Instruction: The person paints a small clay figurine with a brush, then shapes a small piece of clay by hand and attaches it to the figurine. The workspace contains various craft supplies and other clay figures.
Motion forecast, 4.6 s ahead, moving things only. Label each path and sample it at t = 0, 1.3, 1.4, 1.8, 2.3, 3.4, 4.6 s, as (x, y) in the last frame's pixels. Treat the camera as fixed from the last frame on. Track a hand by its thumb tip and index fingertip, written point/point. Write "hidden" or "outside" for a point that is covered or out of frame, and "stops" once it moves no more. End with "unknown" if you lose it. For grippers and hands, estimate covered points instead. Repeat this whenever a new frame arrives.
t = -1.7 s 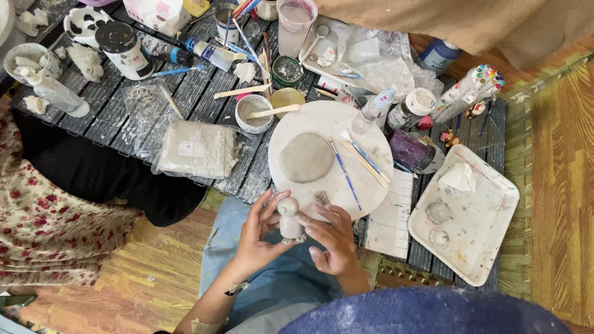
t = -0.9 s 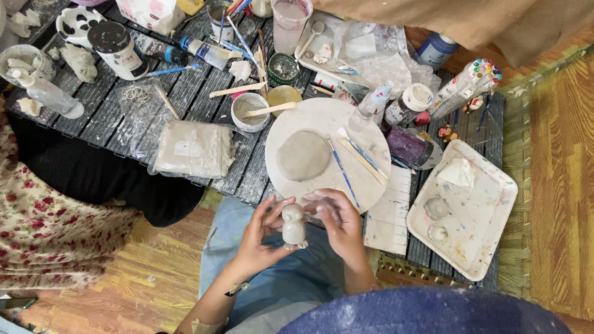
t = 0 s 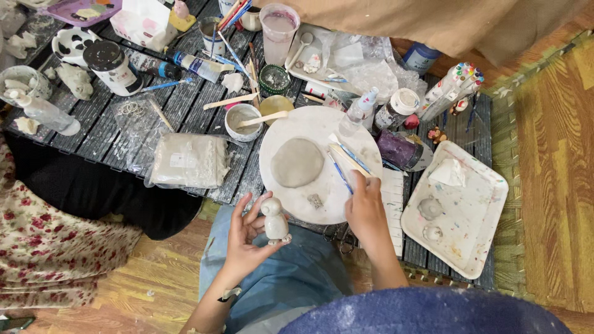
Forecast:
small grey clay figurine: (275, 221) (264, 216) (264, 212) (243, 196) (245, 198) (282, 233) (286, 237)
thin blue paintbrush: (340, 172) (361, 203) (350, 195) (299, 16) (303, 36) (315, 264) (338, 258)
left hand: (285, 242)/(252, 193) (276, 235)/(240, 193) (275, 231)/(239, 187) (260, 214)/(217, 177) (260, 216)/(220, 175) (295, 253)/(270, 210) (295, 260)/(278, 212)
right hand: (351, 198)/(356, 171) (389, 203)/(386, 204) (380, 192)/(371, 187) (293, 12)/(294, 10) (301, 34)/(304, 36) (316, 254)/(317, 254) (339, 252)/(334, 244)

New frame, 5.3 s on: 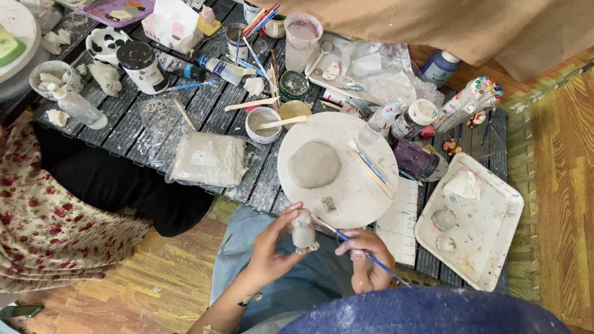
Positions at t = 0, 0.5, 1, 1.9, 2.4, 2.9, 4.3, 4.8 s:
thin blue paintbrush: (360, 250) (354, 255) (336, 253) (360, 244) (361, 250) (367, 243) (366, 242) (377, 213)
right hand: (361, 248)/(356, 240) (355, 255)/(353, 250) (335, 253)/(334, 253) (352, 240)/(349, 235) (351, 246)/(348, 240) (363, 241)/(357, 236) (364, 241)/(359, 236) (367, 214)/(359, 218)

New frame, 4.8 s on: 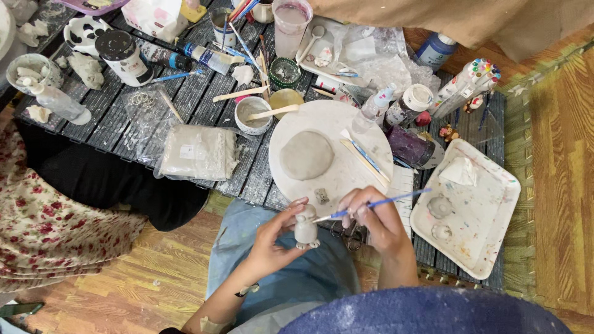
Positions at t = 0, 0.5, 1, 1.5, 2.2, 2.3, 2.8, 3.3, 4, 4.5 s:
small grey clay figurine: (305, 227) (307, 229) (304, 222) stops
thin blue paintbrush: (371, 205) (367, 180) (372, 225) (347, 250) (366, 228) (364, 235) (361, 250) (355, 236) (367, 238) (354, 254)
left hand: (309, 246)/(302, 206) (310, 248)/(303, 206) (309, 239)/(299, 201) (310, 238)/(296, 198) (310, 242)/(295, 197) (311, 242)/(296, 198) (309, 235)/(293, 195) (311, 236)/(296, 198) (314, 238)/(276, 192) (311, 236)/(275, 190)
right hand: (361, 206)/(353, 210) (364, 182)/(354, 187) (365, 218)/(364, 214) (342, 236)/(335, 233) (364, 226)/(360, 220) (356, 229)/(356, 221) (352, 245)/(351, 239) (347, 230)/(340, 228) (363, 235)/(353, 224) (348, 247)/(342, 241)

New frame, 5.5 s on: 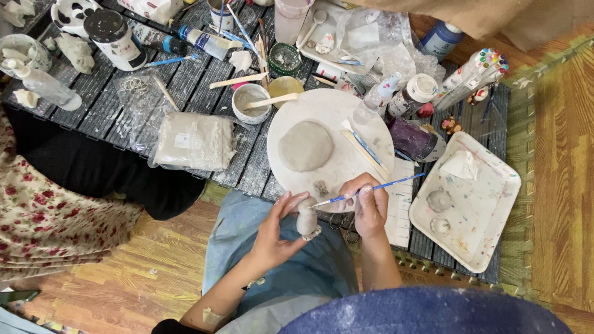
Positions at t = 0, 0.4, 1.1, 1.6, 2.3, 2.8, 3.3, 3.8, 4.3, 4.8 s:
thin blue paintbrush: (368, 189) (374, 200) (353, 216) (385, 206) (388, 222) (375, 241) (342, 253) (373, 229) (367, 213) (360, 195)
right hand: (369, 186)/(350, 194) (385, 195)/(365, 204) (328, 208)/(329, 209) (374, 203)/(361, 204) (377, 218)/(360, 214) (363, 232)/(358, 221) (324, 234)/(324, 229) (368, 225)/(357, 221) (366, 206)/(353, 208) (369, 189)/(355, 195)

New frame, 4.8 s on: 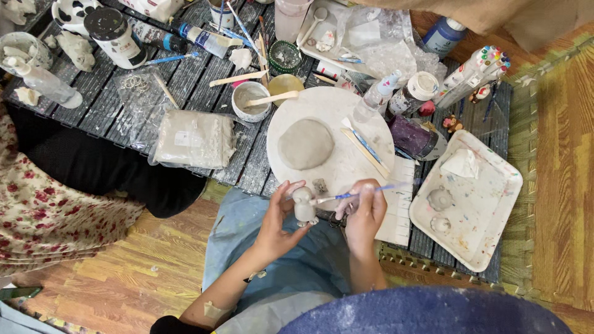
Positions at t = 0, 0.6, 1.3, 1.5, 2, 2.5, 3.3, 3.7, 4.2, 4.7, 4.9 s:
small grey clay figurine: (303, 206) (305, 209) (304, 207) (306, 207) (308, 209) (321, 208) (351, 187) stops
thin blue paintbrush: (360, 192) (365, 186) (377, 204) (364, 213) (370, 219) (389, 207) (407, 196) (378, 178) (363, 174) stops
small scrap of grey clay: (319, 186) (319, 186) (319, 186) (319, 186) (319, 186) (319, 186) (318, 187) (318, 188) (307, 182) (308, 197) (308, 194)
left hand: (311, 226)/(288, 182) (310, 227)/(290, 184) (312, 227)/(290, 183) (314, 228)/(290, 182) (316, 228)/(292, 182) (322, 228)/(307, 181) (356, 215)/(346, 164) (319, 194)/(324, 176) (309, 191)/(312, 175) (310, 203)/(303, 190) (308, 201)/(302, 189)
right hand: (368, 186)/(354, 192) (366, 181)/(352, 188) (377, 199)/(364, 199) (371, 209)/(355, 207) (366, 212)/(353, 211) (381, 202)/(384, 197) (402, 195)/(400, 186) (375, 176)/(369, 165) (369, 177)/(355, 159) (311, 203)/(319, 189) (308, 202)/(317, 185)

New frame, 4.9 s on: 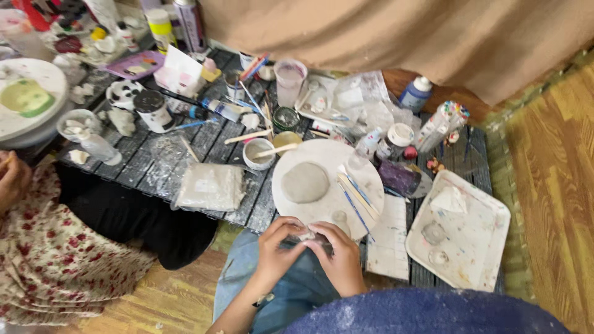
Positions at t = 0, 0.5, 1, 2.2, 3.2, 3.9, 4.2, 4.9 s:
left hand: (308, 242)/(302, 231) (308, 250)/(312, 238) (309, 247)/(310, 235) (214, 197)/(201, 178) (212, 194)/(200, 175) (214, 193)/(205, 174) (212, 192)/(202, 174) (264, 230)/(272, 216)
right hand: (308, 242)/(315, 226) (317, 249)/(319, 238) (320, 241)/(317, 230) (231, 204)/(249, 180) (234, 193)/(245, 189) (240, 192)/(246, 188) (245, 201)/(250, 200) (302, 208)/(299, 222)

